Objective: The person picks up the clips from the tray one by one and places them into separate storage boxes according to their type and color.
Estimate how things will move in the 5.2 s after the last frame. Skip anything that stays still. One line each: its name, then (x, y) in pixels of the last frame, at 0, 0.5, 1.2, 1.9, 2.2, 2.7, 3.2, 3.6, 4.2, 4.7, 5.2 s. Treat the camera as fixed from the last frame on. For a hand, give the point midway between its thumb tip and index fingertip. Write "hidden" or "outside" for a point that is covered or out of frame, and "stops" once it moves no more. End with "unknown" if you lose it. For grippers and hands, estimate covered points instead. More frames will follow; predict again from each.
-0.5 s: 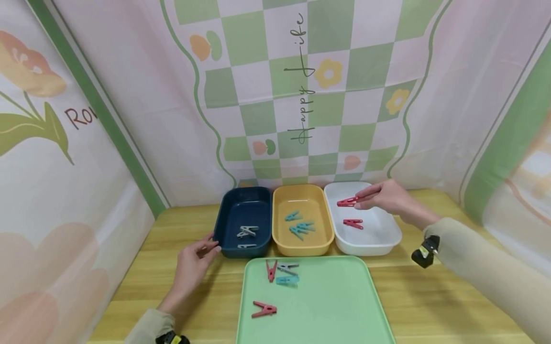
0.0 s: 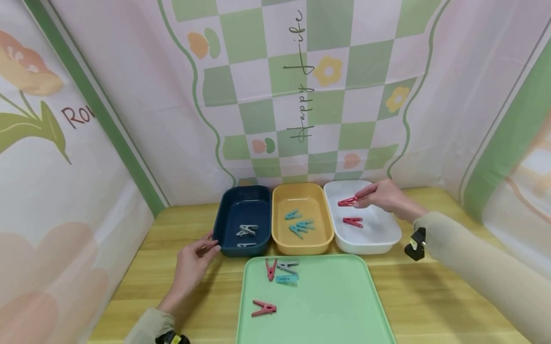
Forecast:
red clip: (348, 202) (347, 203) (346, 232) stops
turquoise clip: (287, 279) (287, 279) (287, 279) (287, 279) (287, 279) (287, 279) (287, 282) (294, 291) (299, 290) (307, 293) (308, 293)
right hand: (366, 200) (365, 201) (368, 203) (346, 234) (331, 258) (306, 271) (306, 283) (314, 290) (317, 291) (326, 293) (328, 292)

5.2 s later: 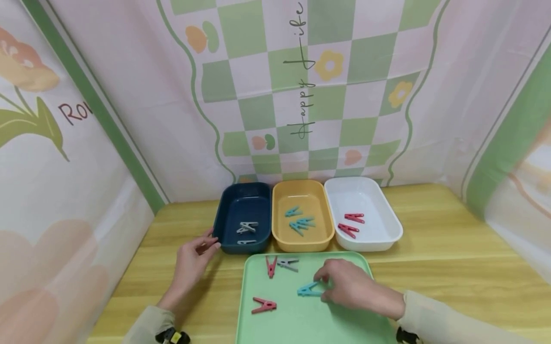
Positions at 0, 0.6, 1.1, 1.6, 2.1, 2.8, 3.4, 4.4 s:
turquoise clip: (308, 290) (313, 288) (316, 289) (317, 280) (316, 265) (313, 231) (309, 214) (298, 207)
right hand: (329, 290) (332, 286) (335, 287) (336, 277) (336, 264) (334, 229) (328, 211) (316, 205)

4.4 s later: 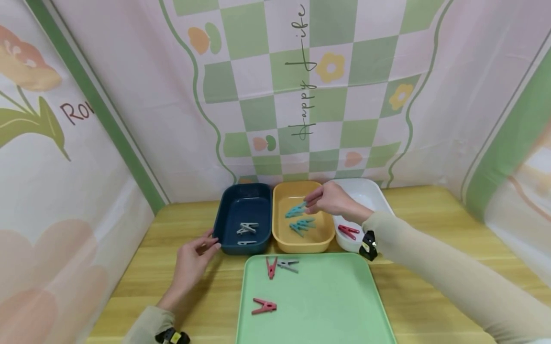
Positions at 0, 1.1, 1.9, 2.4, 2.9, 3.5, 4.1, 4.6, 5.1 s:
gray clip: (288, 264) (288, 264) (288, 264) (288, 264) (288, 264) (288, 264) (289, 267) (298, 272) (299, 273)

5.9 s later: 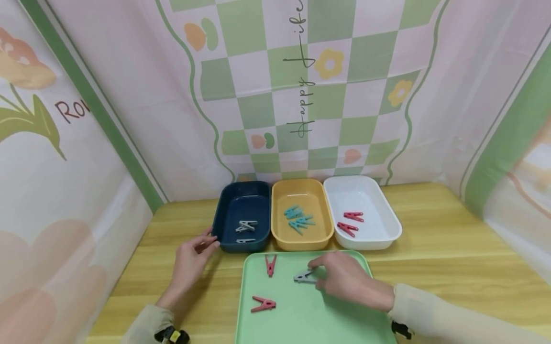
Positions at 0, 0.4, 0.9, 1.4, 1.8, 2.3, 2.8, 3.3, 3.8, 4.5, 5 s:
gray clip: (305, 277) (307, 279) (309, 278) (309, 277) (309, 272) (306, 257) (303, 243) (298, 229) (289, 216) (273, 208) (261, 207)
right hand: (324, 277) (327, 277) (328, 277) (327, 276) (328, 269) (327, 252) (324, 240) (318, 226) (308, 212) (293, 205) (281, 203)

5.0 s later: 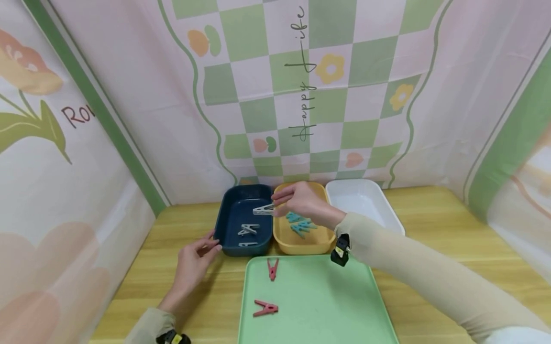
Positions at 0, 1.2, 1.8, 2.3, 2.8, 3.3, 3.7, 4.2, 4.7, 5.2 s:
gray clip: (263, 210) (245, 212) (240, 215) (243, 238) stops
right hand: (283, 206) (263, 208) (258, 211) (262, 213) (276, 233) (288, 269) (307, 291) (303, 285) (288, 274) (285, 273)

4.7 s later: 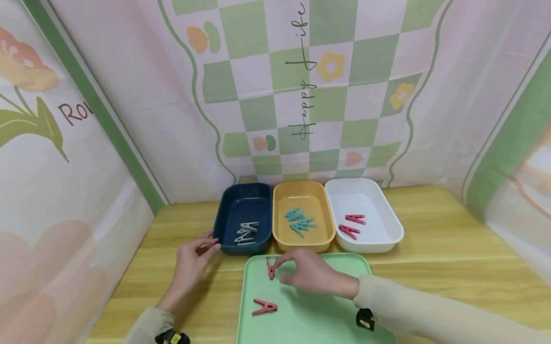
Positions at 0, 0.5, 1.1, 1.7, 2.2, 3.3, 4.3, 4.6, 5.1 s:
red clip: (271, 270) (272, 270) (272, 271) (274, 273) (272, 274) (284, 281) (297, 286) stops
right hand: (288, 273) (284, 272) (284, 274) (291, 276) (290, 277) (299, 285) (315, 289) (316, 289) (318, 284)

